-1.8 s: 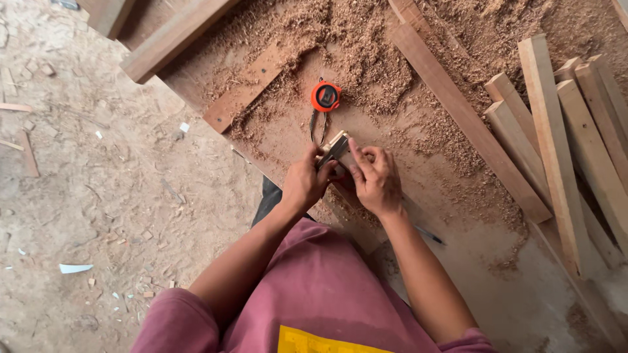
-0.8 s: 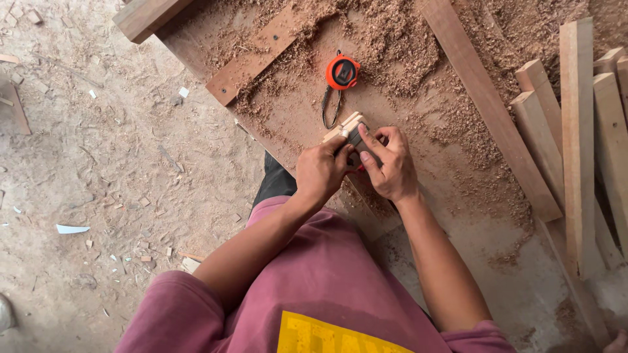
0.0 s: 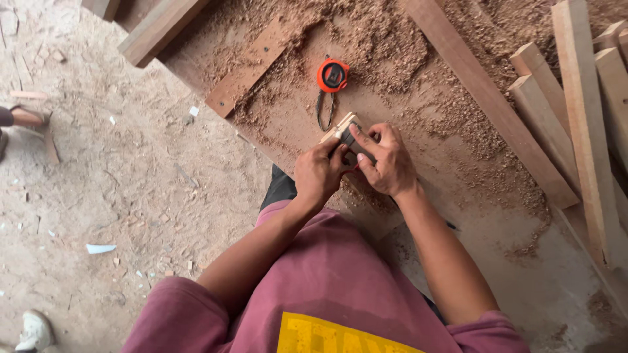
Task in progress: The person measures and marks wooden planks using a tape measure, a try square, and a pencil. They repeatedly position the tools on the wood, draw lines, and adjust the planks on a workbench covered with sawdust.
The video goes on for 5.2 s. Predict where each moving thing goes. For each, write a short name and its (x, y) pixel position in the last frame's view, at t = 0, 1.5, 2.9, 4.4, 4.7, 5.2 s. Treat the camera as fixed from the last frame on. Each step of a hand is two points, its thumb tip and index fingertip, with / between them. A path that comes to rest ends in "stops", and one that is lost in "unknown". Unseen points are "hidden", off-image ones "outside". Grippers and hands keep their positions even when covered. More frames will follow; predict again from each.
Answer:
try square with red handle: (351, 150) (337, 195) (355, 160) (352, 160) (322, 149) (298, 101)
short wooden plank: (371, 169) (439, 180) (379, 167) (391, 178) (378, 170) (383, 157)
left hand: (344, 145)/(340, 141) (323, 166)/(330, 152) (348, 148)/(340, 137) (341, 144)/(336, 132) (312, 135)/(314, 121) (300, 91)/(292, 82)
right hand: (359, 157)/(353, 125) (460, 126)/(460, 120) (358, 144)/(365, 127) (362, 146)/(371, 119) (370, 195)/(387, 172) (391, 153)/(372, 142)

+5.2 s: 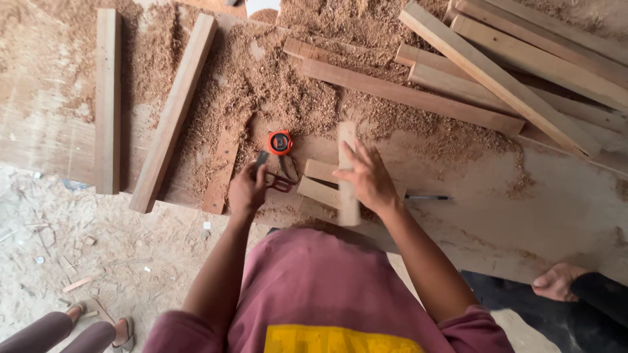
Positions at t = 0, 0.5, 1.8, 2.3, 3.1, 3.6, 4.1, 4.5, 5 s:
orange tape measure: (280, 143) (280, 143) (314, 234) (285, 170) (287, 173) (298, 188) stops
try square with red handle: (267, 172) (247, 149) (244, 159) stops
left hand: (266, 164)/(259, 161) (256, 144)/(245, 138) (320, 238)/(333, 196) (286, 167)/(271, 170) (289, 175)/(277, 174) (294, 183)/(288, 186) (293, 186)/(289, 189) (291, 186)/(288, 188) (301, 189)/(291, 186)
right hand: (355, 168)/(336, 168) (335, 189)/(337, 163) (323, 238)/(322, 238) (399, 228)/(401, 223) (383, 207)/(384, 208) (401, 196)/(405, 193) (330, 206)/(331, 178) (347, 195)/(332, 181) (344, 194)/(331, 179)

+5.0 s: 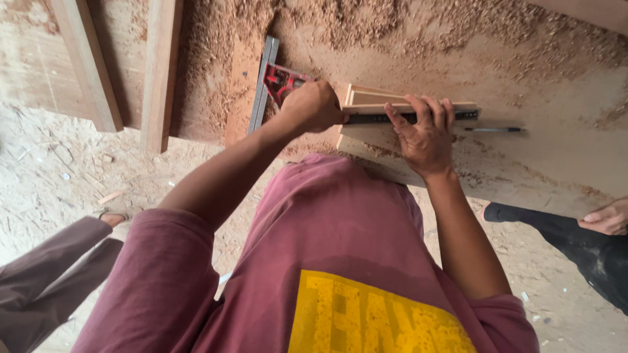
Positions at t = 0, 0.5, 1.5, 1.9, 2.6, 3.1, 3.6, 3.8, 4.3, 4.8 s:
orange tape measure: (345, 118) (346, 116) (375, 119) (371, 122) (368, 123) (368, 123) (371, 126) stops
grey pen with black end: (494, 129) (494, 129) (433, 95) (439, 97) (432, 97) (436, 103) (423, 117) (422, 108) stops
left hand: (344, 119)/(330, 113) (342, 114)/(327, 111) (353, 107)/(350, 106) (352, 115)/(351, 119) (349, 112)/(349, 111) (364, 123)/(361, 117) (359, 115)/(352, 114) (355, 116)/(351, 115) (352, 115)/(351, 115) (355, 112)/(352, 109)
right hand: (396, 123)/(385, 106) (517, 130)/(552, 101) (395, 102)/(404, 97) (414, 94)/(417, 91) (415, 96)/(420, 93) (403, 99)/(411, 96) (383, 125)/(394, 117) (386, 118)/(399, 113) stops

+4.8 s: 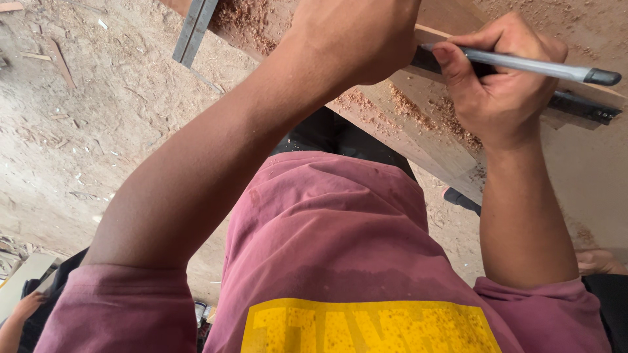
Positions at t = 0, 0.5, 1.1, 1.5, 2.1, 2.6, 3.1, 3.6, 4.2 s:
orange tape measure: (417, 58) (418, 58) (418, 55) (413, 56) (414, 56) (414, 56) (410, 58) (350, 7) outside
try square with red handle: (195, 27) (195, 27) (195, 27) (195, 27) (195, 27) (195, 27) (195, 27) (195, 27) outside
grey pen with black end: (523, 63) (517, 64) (479, 118) (471, 122) (466, 120) (467, 121) (506, 125) outside outside
left hand: (396, 21)/(393, 13) (398, 19)/(393, 10) (393, 29)/(380, 47) (386, 38)/(378, 56) (395, 40)/(385, 49) (393, 41)/(389, 48) (399, 35)/(381, 54) (354, 0)/(352, 2) outside
right hand: (443, 57)/(465, 55) (443, 55)/(466, 54) (418, 91)/(443, 85) (411, 91)/(445, 91) (415, 86)/(445, 88) (414, 87)/(442, 88) (451, 82)/(472, 79) outside outside

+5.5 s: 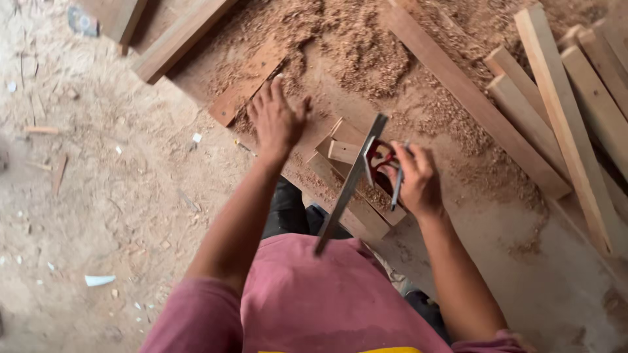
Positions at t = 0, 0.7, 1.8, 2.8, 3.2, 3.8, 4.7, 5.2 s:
try square with red handle: (367, 165) (348, 167) (344, 154) (345, 153) (342, 138) (342, 139) (347, 144) (348, 143)
grey pen with black end: (398, 183) (397, 183) (377, 163) (387, 152) (408, 134) (413, 148) (405, 140) (424, 136)
short wooden plank: (378, 162) (376, 161) (382, 162) (376, 155) (363, 143) (357, 138) (365, 144) (366, 146)
left hand: (307, 93)/(277, 72) (347, 173)/(317, 143) (350, 148)/(339, 133) (352, 142)/(345, 133) (355, 145)/(348, 134) stops
right hand: (387, 163)/(398, 144) (382, 169)/(391, 154) (363, 144)/(361, 132) (370, 124)/(374, 117) (375, 126)/(383, 120) (382, 138)/(393, 148) (374, 131)/(381, 137) (400, 120)/(402, 131)

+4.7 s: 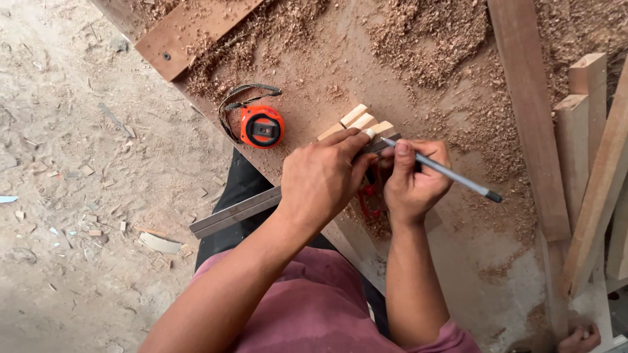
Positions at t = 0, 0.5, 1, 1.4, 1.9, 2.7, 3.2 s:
grey pen with black end: (442, 170) (468, 172) (420, 164) (420, 170) (425, 171) (420, 173) (431, 170)
right hand: (402, 144)/(406, 149) (444, 139)/(436, 149) (392, 137)/(410, 129) (384, 146)/(408, 148) (385, 149)/(411, 155) (389, 140)/(408, 145) (397, 135)/(421, 145)

